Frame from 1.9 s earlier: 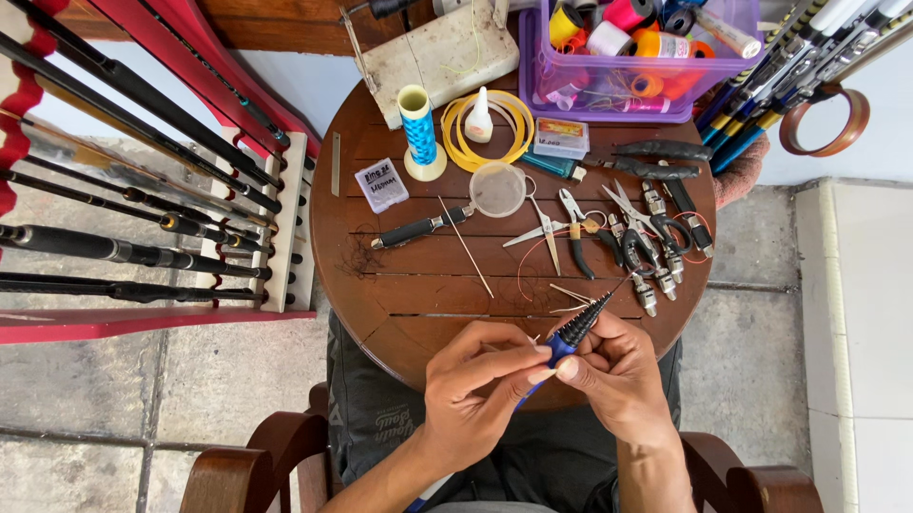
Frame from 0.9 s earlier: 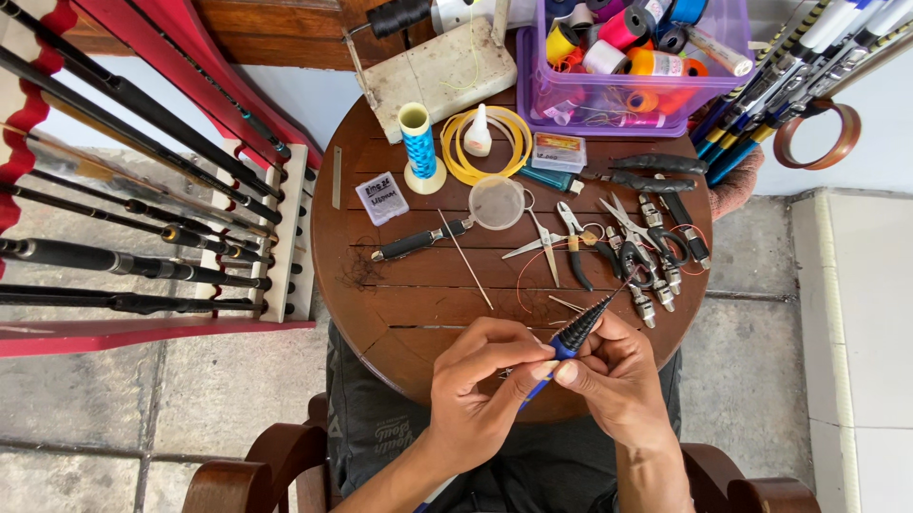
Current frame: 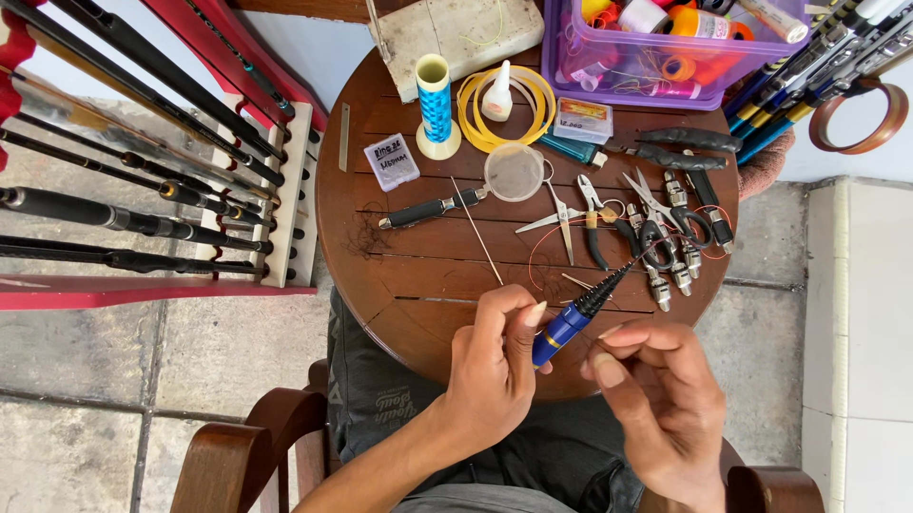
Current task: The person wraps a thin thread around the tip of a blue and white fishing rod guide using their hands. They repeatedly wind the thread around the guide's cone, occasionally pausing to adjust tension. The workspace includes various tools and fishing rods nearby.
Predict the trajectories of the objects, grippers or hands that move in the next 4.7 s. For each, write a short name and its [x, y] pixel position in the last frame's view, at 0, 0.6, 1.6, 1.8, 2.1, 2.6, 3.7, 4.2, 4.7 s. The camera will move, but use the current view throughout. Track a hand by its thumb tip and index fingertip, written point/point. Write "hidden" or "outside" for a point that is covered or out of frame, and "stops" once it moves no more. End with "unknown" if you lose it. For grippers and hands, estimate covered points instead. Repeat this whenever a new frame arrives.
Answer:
blue and white telescopic fishing rod: [549, 341] [555, 346] [560, 336] [563, 335] [563, 337] [562, 358] [544, 381] [548, 393] [530, 383]
thin dark wrapping thread: [589, 336] [593, 350] [592, 329] [589, 334] [592, 339] hidden hidden hidden [604, 387]
left hand: [537, 320]/[537, 309] [545, 331]/[549, 322] [553, 317]/[554, 311] [556, 317]/[561, 306] [557, 319]/[560, 306] [561, 328]/[568, 329] [534, 368]/[529, 352] [564, 371]/[572, 347] [550, 401]/[536, 348]
right hand: [607, 368]/[613, 342] [614, 364]/[615, 342] [603, 349]/[598, 331] [602, 349]/[599, 348] [608, 349]/[601, 343] [604, 354]/[613, 347] [567, 365]/[569, 376] [577, 360]/[578, 369] [646, 392]/[668, 419]

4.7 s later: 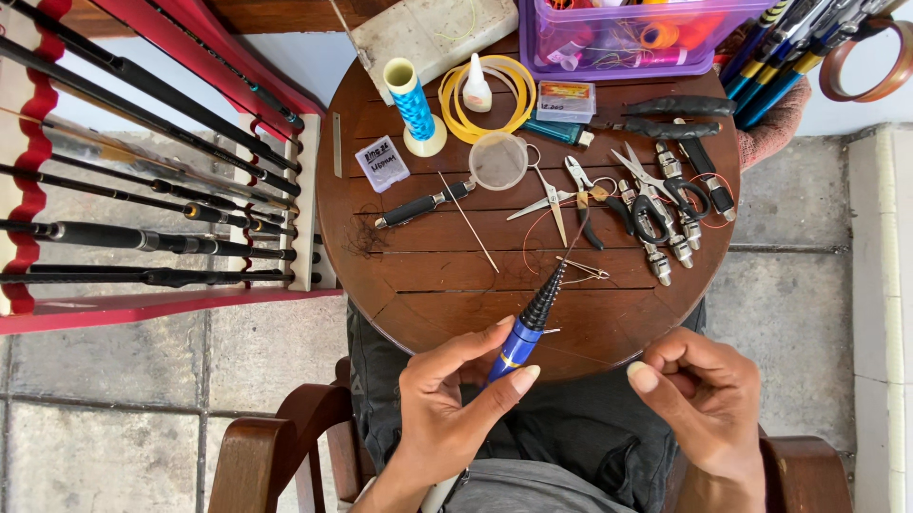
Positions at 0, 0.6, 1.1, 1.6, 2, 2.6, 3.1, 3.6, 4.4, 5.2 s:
blue and white telescopic fishing rod: [508, 361] [514, 354] [513, 358] [507, 356] [505, 355] [514, 363] [512, 365] [517, 390] [509, 377] [517, 387]
left hand: [528, 376]/[512, 327] [542, 373]/[528, 325] [540, 360]/[524, 337] [541, 353]/[522, 328] [537, 349]/[516, 329] [534, 366]/[526, 340] [523, 356]/[530, 332] [519, 360]/[544, 345] [534, 385]/[529, 343] [529, 352]/[563, 366]
right hand: [633, 364]/[656, 389] [637, 361]/[667, 392] [636, 372]/[670, 400] [633, 402]/[676, 436] [618, 413]/[659, 439] [632, 384]/[663, 418] [625, 389]/[661, 425] [621, 374]/[651, 410] [632, 373]/[653, 398] [638, 370]/[658, 401]

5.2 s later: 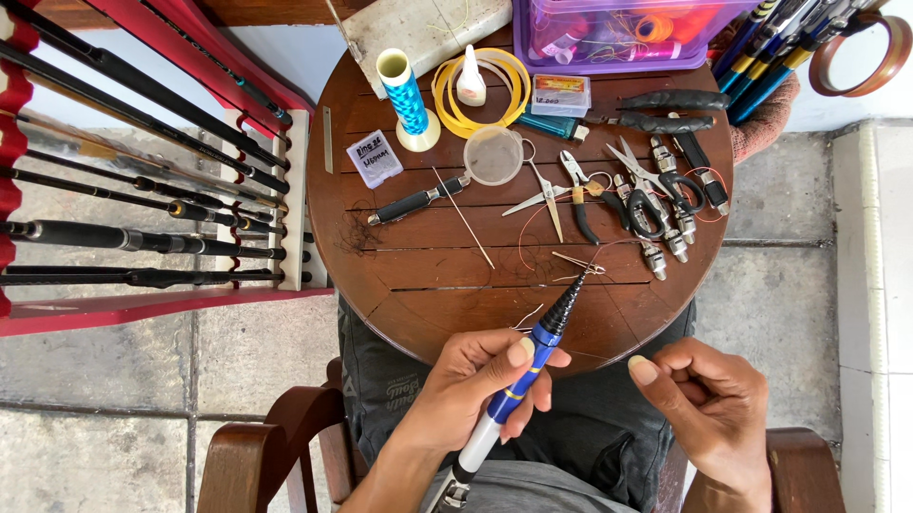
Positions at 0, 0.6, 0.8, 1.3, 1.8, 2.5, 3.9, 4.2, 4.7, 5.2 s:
blue and white telescopic fishing rod: [516, 385] [523, 394] [512, 384] [512, 395] [519, 385] [521, 376] [516, 367] [519, 367] [519, 362] [523, 357]
thin dark wrapping thread: [596, 363] [601, 364] [592, 360] [597, 367] [596, 359] [589, 367] [599, 353] [597, 351] stops
left hand: [528, 350]/[562, 363] [532, 361]/[572, 366] [532, 369]/[556, 355] [516, 364]/[555, 379] [522, 347]/[565, 367] [543, 356]/[566, 356] [538, 343]/[559, 348] [548, 360]/[534, 359] [544, 351]/[544, 355] [554, 359]/[539, 353]
right hand: [636, 366]/[657, 396] [637, 371]/[658, 400] [638, 371]/[656, 399] [637, 370]/[657, 399] [632, 365]/[652, 398] [618, 378]/[651, 417] [640, 365]/[664, 398] [643, 361]/[662, 392] stops

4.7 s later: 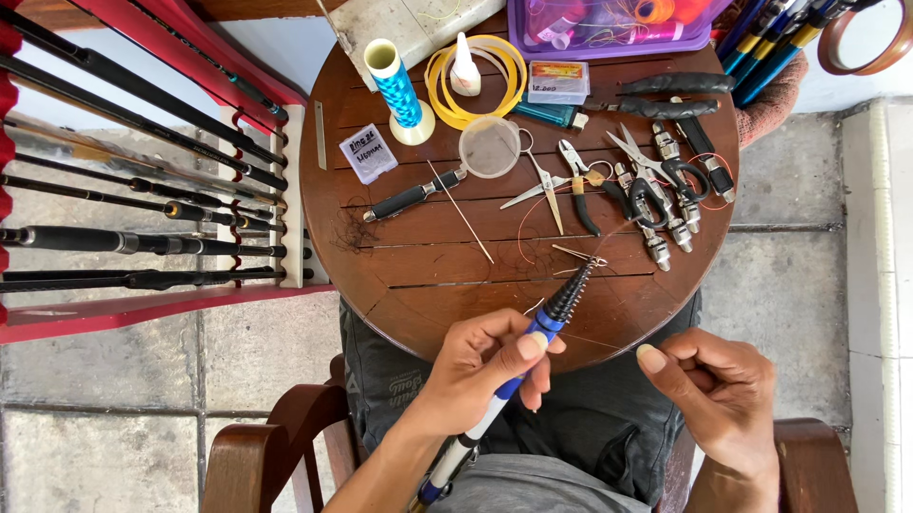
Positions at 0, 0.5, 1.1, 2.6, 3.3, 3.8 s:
thin dark wrapping thread: [599, 343] [600, 342] [600, 345] [602, 353] [594, 361] [608, 353]
left hand: [544, 352]/[544, 355] [555, 360]/[539, 353] [550, 359]/[527, 355] [550, 345]/[573, 336] [546, 341]/[572, 340] [567, 371]/[527, 346]
right hand: [645, 356]/[664, 385] [646, 352]/[664, 384] [645, 356]/[661, 384] [640, 369]/[673, 405] [622, 381]/[658, 417] [655, 367]/[678, 398]

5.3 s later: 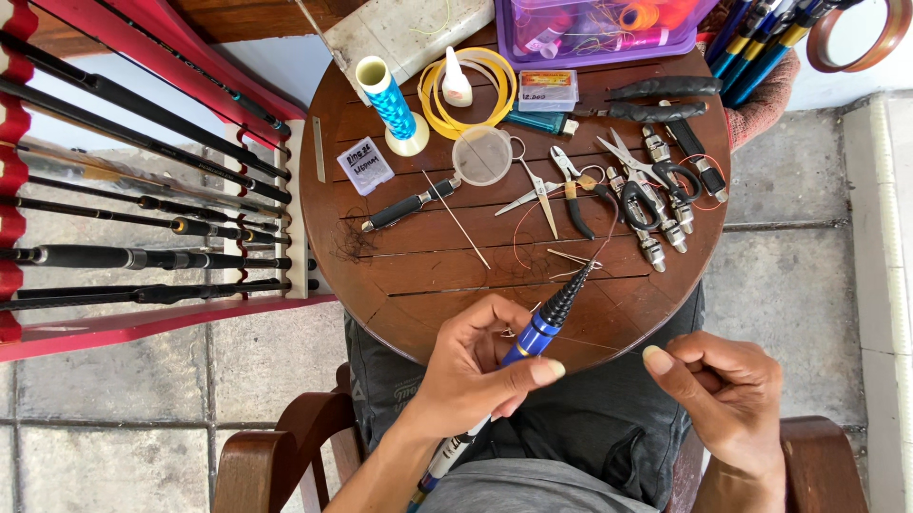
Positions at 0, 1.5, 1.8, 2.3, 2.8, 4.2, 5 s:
blue and white telescopic fishing rod: [518, 356] [527, 361] [522, 349] [507, 349] [509, 340] [514, 348] [529, 360]
left hand: [557, 378]/[531, 337] [543, 347]/[561, 350] [557, 365]/[551, 346] [524, 325]/[553, 338] [547, 356]/[532, 323] [557, 371]/[524, 329] [550, 343]/[568, 351]

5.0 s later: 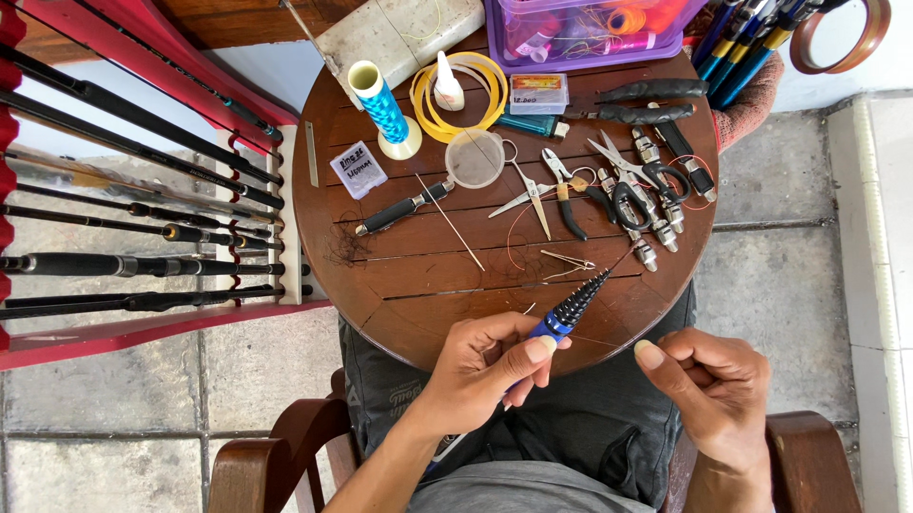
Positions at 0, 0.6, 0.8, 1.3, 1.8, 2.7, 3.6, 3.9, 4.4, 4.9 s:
blue and white telescopic fishing rod: [525, 359] [510, 343] [482, 325] [494, 309] [523, 313] [533, 320] [523, 342] [564, 393] [449, 326] [455, 349]
thin dark wrapping thread: [602, 343] [589, 337] hidden hidden hidden hidden hidden hidden [566, 345] [596, 336]
brassy metal nail clipper: [568, 264] [568, 264] [568, 264] [569, 252] [597, 304] [583, 310] [588, 267] [584, 280] stops
left hand: [546, 342]/[563, 350] [550, 331]/[501, 367] [521, 318]/[495, 352] [518, 298]/[506, 316] [544, 307]/[527, 314] [553, 315]/[533, 320] [550, 333]/[539, 346] [594, 392]/[564, 400] [479, 311]/[466, 357] [476, 303]/[496, 339]
right hand: [642, 350]/[665, 385] [629, 342]/[663, 382] [604, 304]/[594, 285] [584, 270]/[576, 258] [604, 324]/[641, 269] [582, 343]/[605, 308] [576, 284]/[607, 243] [666, 327]/[550, 307] [604, 368]/[602, 373] [667, 362]/[680, 378]

